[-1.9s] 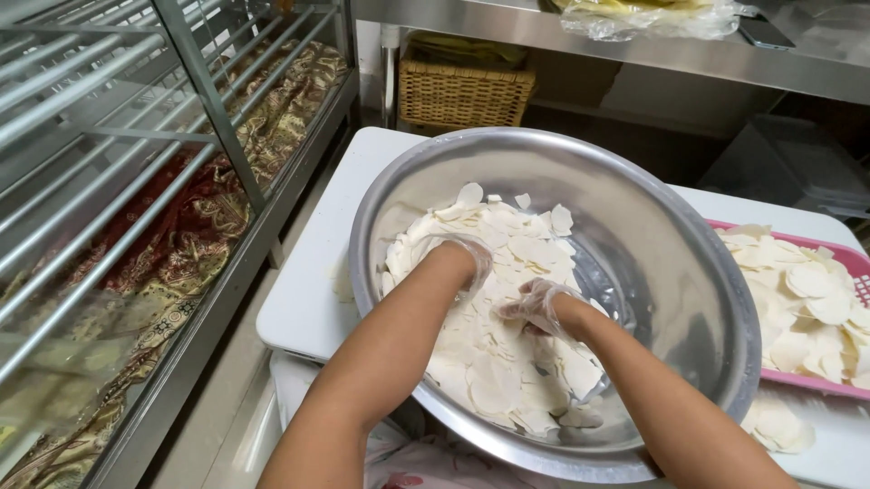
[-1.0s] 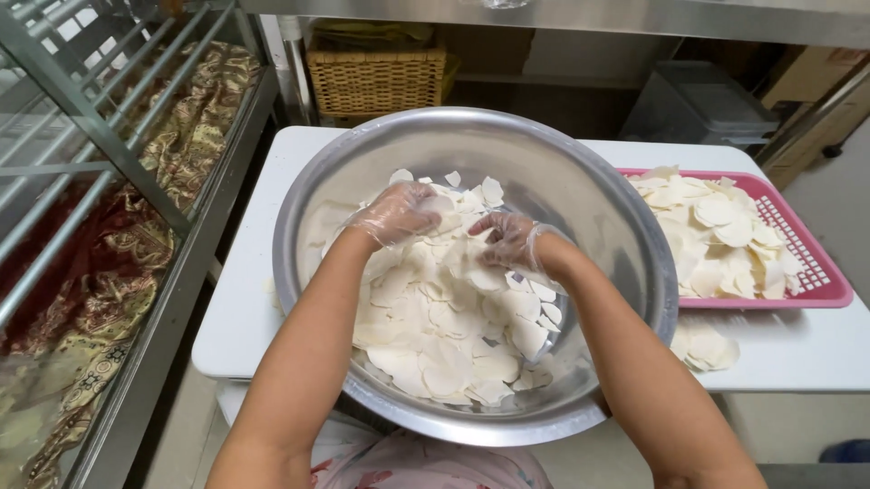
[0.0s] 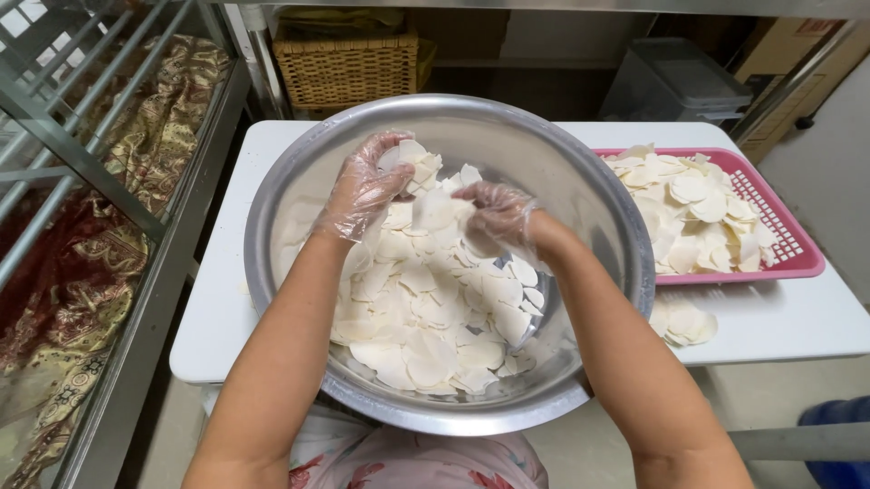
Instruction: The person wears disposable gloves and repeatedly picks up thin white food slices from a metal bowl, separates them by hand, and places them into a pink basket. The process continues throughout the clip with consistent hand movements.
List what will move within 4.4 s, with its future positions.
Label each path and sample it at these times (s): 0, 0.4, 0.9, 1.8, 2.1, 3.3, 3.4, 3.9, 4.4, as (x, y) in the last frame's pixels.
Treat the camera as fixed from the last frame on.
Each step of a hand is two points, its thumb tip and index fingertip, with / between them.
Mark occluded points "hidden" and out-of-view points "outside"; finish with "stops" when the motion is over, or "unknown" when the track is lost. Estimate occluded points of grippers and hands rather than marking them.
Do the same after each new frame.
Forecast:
bunch of thin white slices: (428, 187) (426, 179) (444, 187) (437, 200) (453, 190) (473, 194) (470, 192) (477, 176) (481, 184)
left hand: (415, 166)/(411, 140) (427, 175)/(430, 137) (451, 190)/(451, 160) (409, 160)/(414, 146) (296, 128)/(306, 110) (453, 184)/(449, 196) (445, 179)/(443, 190) (459, 181)/(457, 185) (453, 163)/(460, 173)
right hand: (474, 225)/(455, 200) (433, 223)/(435, 191) (445, 202)/(441, 198) (447, 220)/(437, 199) (461, 202)/(455, 179) (480, 162)/(448, 164) (486, 160)/(450, 164) (484, 181)/(470, 143) (497, 166)/(466, 139)

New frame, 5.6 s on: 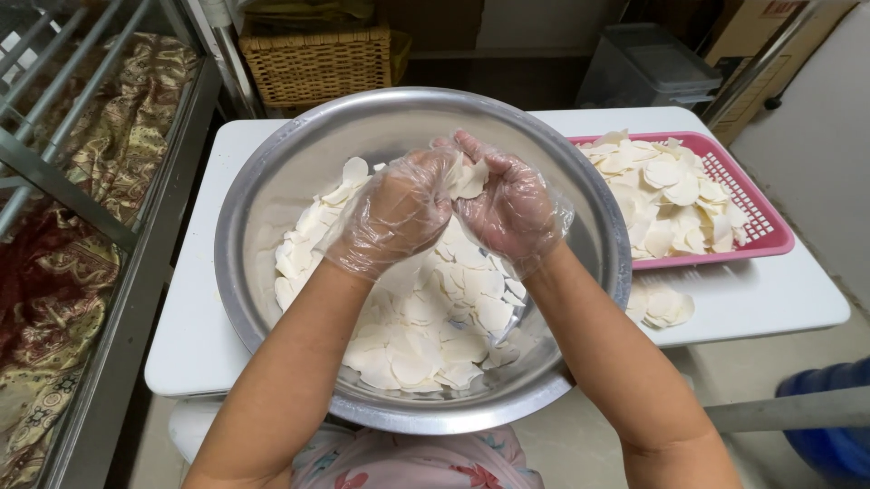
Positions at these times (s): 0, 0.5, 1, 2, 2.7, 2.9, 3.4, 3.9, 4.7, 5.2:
bunch of thin white slices: hidden hidden hidden hidden hidden (411, 248) (435, 178) (443, 171) (445, 182) (428, 175)
left hand: (453, 192)/(452, 176) (426, 176)/(450, 152) (426, 162)/(420, 123) (409, 172)/(408, 131) (393, 194)/(390, 156) (392, 194)/(388, 161) (430, 188)/(428, 164) (413, 172)/(428, 156) (426, 198)/(427, 171) (419, 166)/(409, 145)
right hand: (487, 163)/(460, 136) (471, 174)/(454, 137) (472, 193)/(459, 148) (559, 164)/(570, 127) (406, 297)/(406, 267) (413, 267)/(406, 254) (443, 185)/(442, 159) (451, 187)/(441, 157) (455, 180)/(456, 159) (437, 201)/(428, 160)

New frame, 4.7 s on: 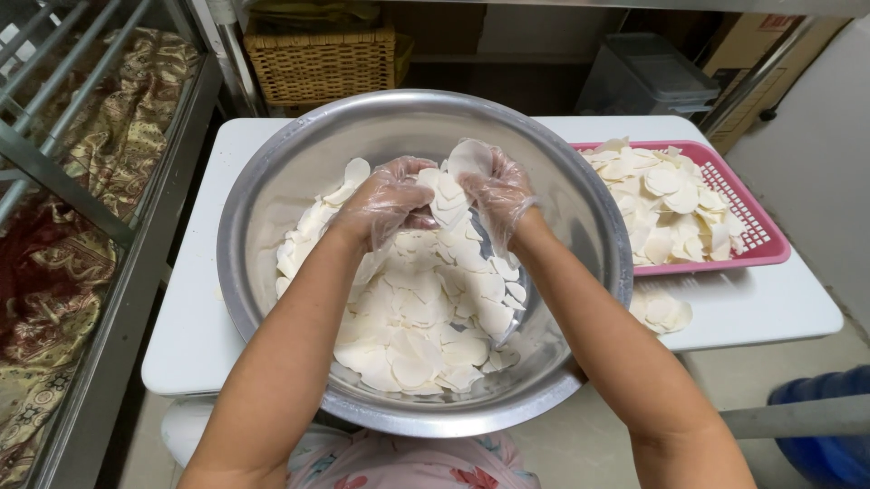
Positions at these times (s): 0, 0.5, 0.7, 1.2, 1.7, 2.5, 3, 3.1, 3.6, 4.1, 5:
bunch of thin white slices: (451, 183) (435, 176) (438, 164) (438, 160) (425, 167) (431, 151) (445, 165) (445, 165) (441, 168) (434, 154) (453, 165)
left hand: (433, 199)/(434, 172) (426, 167)/(417, 145) (449, 185)/(428, 145) (443, 182)/(434, 137) (427, 182)/(419, 135) (390, 154)/(389, 116) (456, 176)/(456, 142) (458, 173)/(447, 147) (452, 172)/(445, 157) (401, 140)/(400, 122) (423, 187)/(452, 181)
right hand: (461, 182)/(462, 161) (444, 202)/(435, 161) (444, 192)/(440, 150) (449, 183)/(439, 154) (441, 183)/(429, 162) (469, 152)/(452, 141) (446, 166)/(449, 142) (445, 167)/(451, 141) (432, 173)/(447, 146) (458, 177)/(466, 143) (468, 164)/(463, 163)

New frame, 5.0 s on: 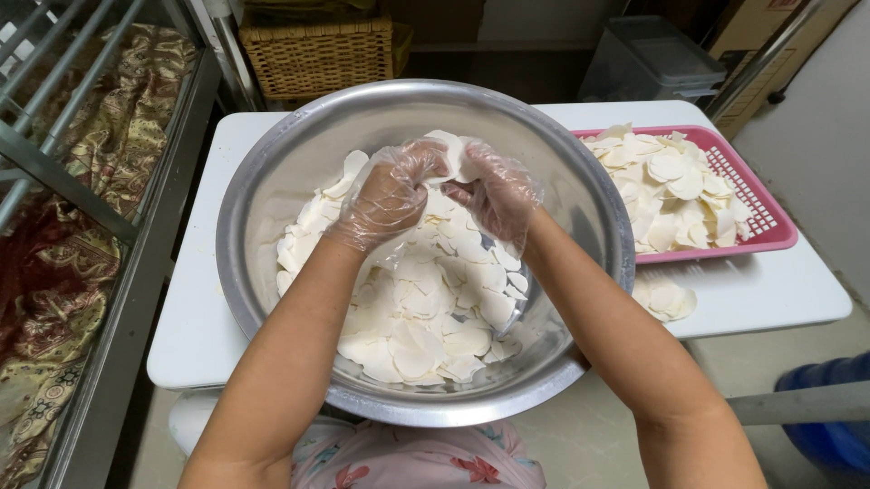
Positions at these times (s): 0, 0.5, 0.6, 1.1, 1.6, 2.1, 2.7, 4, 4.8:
bunch of thin white slices: (450, 156) (451, 165) (451, 165) (453, 161) (453, 156) (458, 154) (453, 152) (685, 208) (680, 220)
left hand: (420, 180)/(448, 173) (414, 182)/(461, 135) (410, 181)/(463, 134) (403, 166)/(439, 107) (423, 182)/(430, 172) (426, 161)/(432, 153) (429, 150)/(422, 149) (425, 148)/(428, 144) (392, 134)/(397, 127)
right hand: (467, 156)/(461, 154) (452, 171)/(457, 153) (457, 173)/(460, 155) (451, 172)/(465, 146) (453, 161)/(466, 135) (471, 159)/(481, 135) (458, 166)/(472, 137) (692, 202)/(713, 203) (508, 197)/(513, 173)

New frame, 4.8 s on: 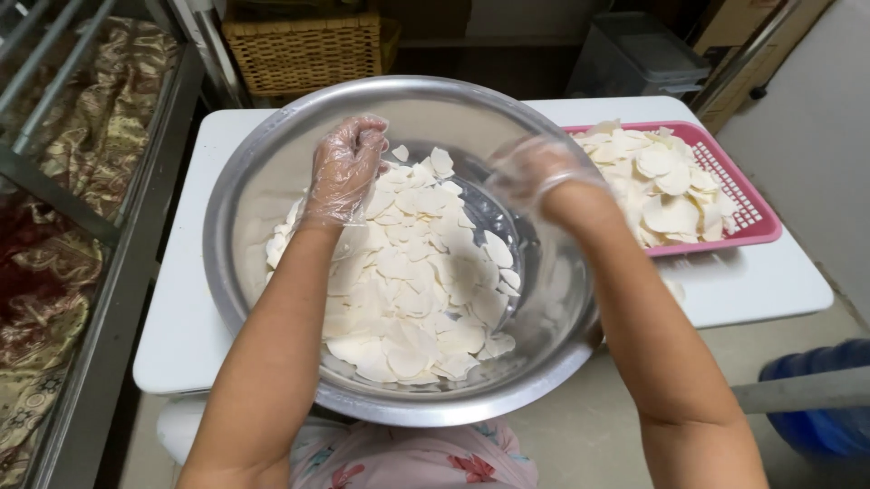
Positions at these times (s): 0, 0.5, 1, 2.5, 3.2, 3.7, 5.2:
bunch of thin white slices: hidden hidden (388, 280) (418, 164) (414, 166) (417, 160) (423, 145)
left hand: (380, 132)/(386, 125) (379, 128)/(387, 123) (385, 131)/(391, 130) (399, 167)/(402, 161) (430, 172)/(403, 144) (412, 162)/(397, 128) (400, 132)/(393, 118)
right hand: (499, 195)/(503, 170) (429, 329)/(381, 270) (424, 297)/(389, 277) (436, 170)/(433, 149) (429, 161)/(434, 148) (461, 146)/(464, 138) (433, 187)/(436, 147)

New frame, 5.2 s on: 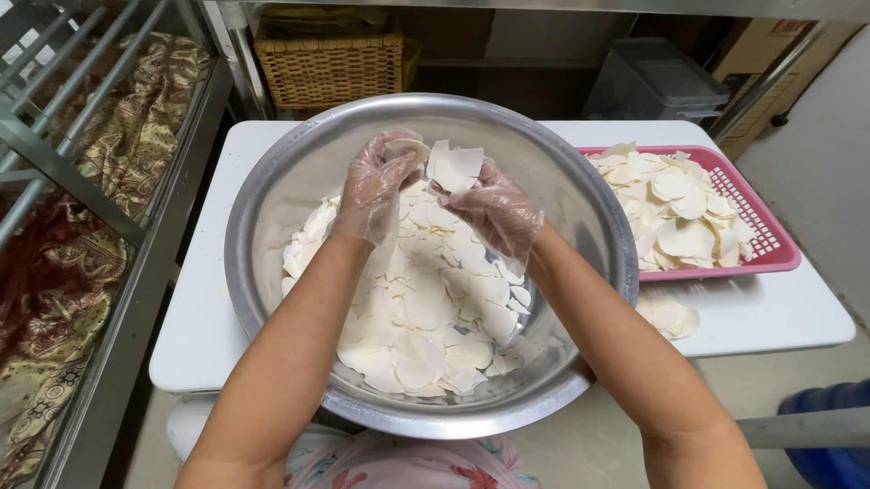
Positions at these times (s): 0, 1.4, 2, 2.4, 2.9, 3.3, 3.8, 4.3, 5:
bunch of thin white slices: (442, 163) (442, 182) (444, 181) (442, 185) (436, 183) (425, 185) (431, 180) (432, 188) (441, 191)
left hand: (420, 150)/(414, 137) (435, 168)/(440, 156) (430, 167)/(434, 157) (450, 184)/(442, 164) (424, 173)/(427, 161) (420, 170)/(422, 147) (422, 165)/(429, 155) (433, 170)/(429, 166) (428, 159)/(437, 162)
right hand: (450, 204)/(454, 165) (457, 181)/(442, 172) (448, 199)/(449, 180) (455, 191)/(450, 171) (458, 195)/(457, 168) (445, 225)/(433, 196) (438, 194)/(446, 177) (441, 178)/(443, 176) (433, 202)/(446, 191)

